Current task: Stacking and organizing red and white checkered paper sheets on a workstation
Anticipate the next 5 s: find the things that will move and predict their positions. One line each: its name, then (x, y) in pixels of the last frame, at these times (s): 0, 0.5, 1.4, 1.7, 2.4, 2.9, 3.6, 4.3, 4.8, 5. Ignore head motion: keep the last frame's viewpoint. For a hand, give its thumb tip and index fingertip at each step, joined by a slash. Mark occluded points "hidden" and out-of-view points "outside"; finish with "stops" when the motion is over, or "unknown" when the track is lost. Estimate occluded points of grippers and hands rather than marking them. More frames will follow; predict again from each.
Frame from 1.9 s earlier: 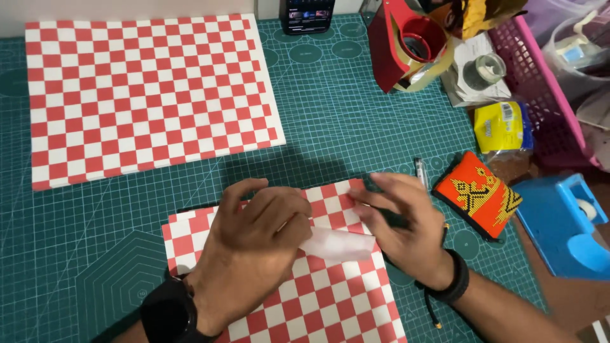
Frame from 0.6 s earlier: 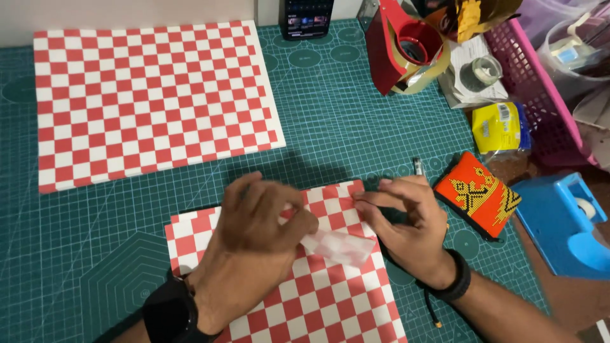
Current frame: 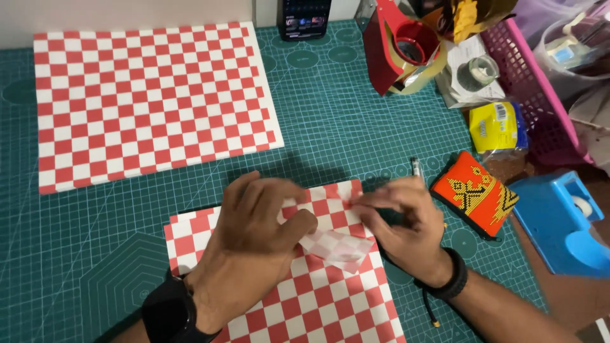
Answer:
left hand: (288, 224)/(304, 227) (282, 224)/(302, 229) (284, 222)/(302, 230) (291, 219)/(305, 227) (296, 222)/(298, 236) (290, 226)/(308, 223) (295, 222)/(305, 231) (292, 222)/(308, 224) (299, 227)/(307, 230) (291, 218)/(304, 226)
right hand: (360, 209)/(378, 198) (357, 211)/(374, 202) (362, 210)/(382, 199) (378, 219)/(401, 204) (393, 206)/(386, 199) (372, 225)/(379, 214) (385, 218)/(400, 209) (368, 207)/(383, 187) (380, 208)/(388, 194) (360, 205)/(373, 190)

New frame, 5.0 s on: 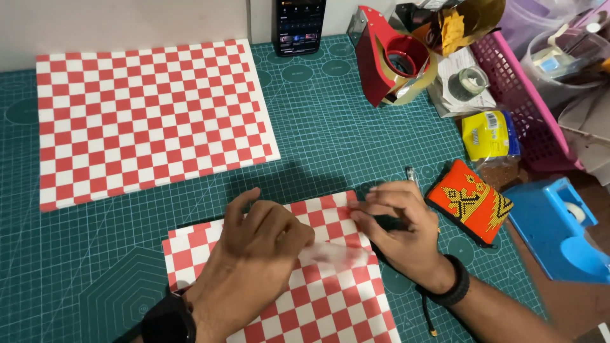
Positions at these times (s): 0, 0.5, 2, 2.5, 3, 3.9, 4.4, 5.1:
left hand: (287, 230)/(300, 238) (277, 236)/(304, 233) (293, 237)/(300, 240) (291, 239)/(299, 239) (290, 232)/(300, 240) (287, 234)/(302, 233) (301, 231)/(301, 238) (296, 236)/(302, 234)
right hand: (356, 215)/(368, 200) (354, 216)/(368, 198) (351, 223)/(372, 212) (355, 239)/(368, 226) (355, 217)/(380, 194) (354, 215)/(378, 192) (375, 215)/(388, 198) (382, 217)/(393, 201)

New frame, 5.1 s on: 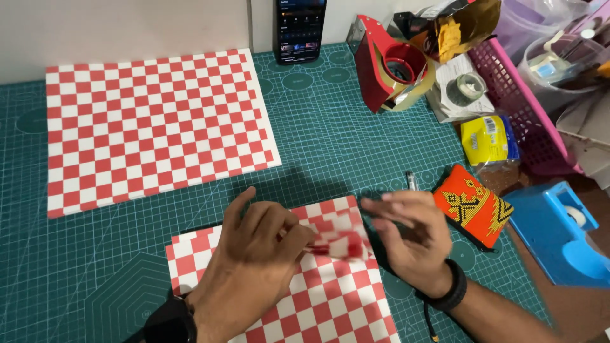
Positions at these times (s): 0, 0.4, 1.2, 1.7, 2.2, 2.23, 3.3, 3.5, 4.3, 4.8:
stack of red and white checkered paper sheets: (298, 287) (298, 289) (296, 287) (296, 287) (297, 284) (297, 285) (296, 279) (297, 265) stops
left hand: (296, 242)/(302, 240) (303, 250)/(303, 241) (299, 241)/(303, 240) (289, 245)/(300, 244) (300, 249)/(305, 241) (301, 247)/(306, 242) (295, 240)/(303, 245) (294, 249)/(302, 249) (290, 230)/(300, 246) (288, 231)/(296, 244)
right hand: (381, 223)/(392, 206) (357, 232)/(375, 219) (365, 232)/(378, 219) (364, 232)/(380, 225) (368, 231)/(383, 220) (374, 228)/(386, 217) (354, 222)/(374, 210) (367, 237)/(379, 239) (365, 219)/(370, 209) (368, 231)/(380, 222)

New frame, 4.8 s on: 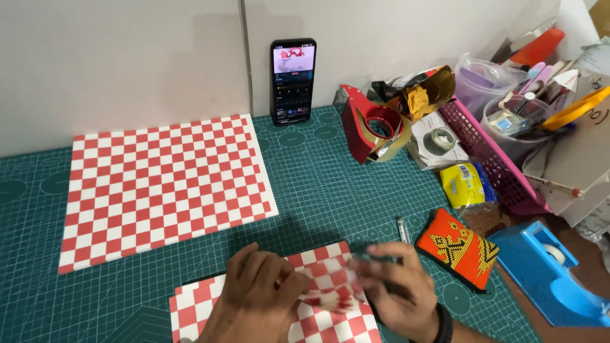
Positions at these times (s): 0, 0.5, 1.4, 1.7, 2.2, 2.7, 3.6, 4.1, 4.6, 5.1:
stack of red and white checkered paper sheets: (294, 310) (295, 314) (297, 318) (295, 318) (295, 319) (295, 322) (294, 321) (294, 322) (297, 327) (297, 329)
left hand: (288, 279)/(295, 290) (289, 283)/(295, 289) (287, 284)/(302, 279) (292, 283)/(296, 290) (294, 282)/(296, 286) (286, 282)/(296, 289) (286, 282)/(301, 283) (298, 283)/(300, 286) stops
right hand: (362, 275)/(372, 266) (353, 277)/(360, 266) (348, 262)/(358, 236) (365, 276)/(371, 262) (361, 278)/(377, 271) (349, 268)/(360, 251) (358, 264)/(373, 238) (363, 272)/(387, 248) (361, 276)/(389, 259) (350, 266)/(364, 247)

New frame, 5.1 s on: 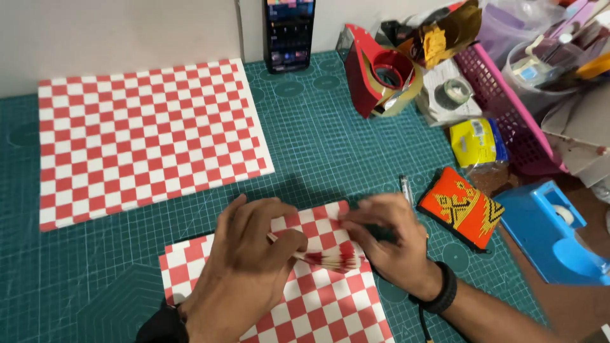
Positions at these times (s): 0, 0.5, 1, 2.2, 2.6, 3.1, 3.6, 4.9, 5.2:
right hand: (348, 226)/(364, 207) (346, 224)/(365, 204) (342, 226)/(361, 208) (356, 241)/(373, 232) (347, 228)/(361, 218) (346, 227)/(357, 221) (364, 245)/(374, 225) (347, 225)/(371, 205) (358, 236)/(374, 226)

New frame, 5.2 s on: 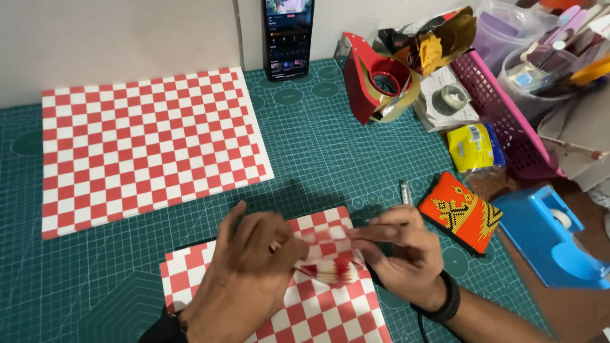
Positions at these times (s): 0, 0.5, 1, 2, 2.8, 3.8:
right hand: (356, 241)/(372, 231) (346, 235)/(369, 217) (346, 228)/(364, 212) (344, 226)/(358, 217) (344, 228)/(361, 216) (359, 256)/(363, 251)

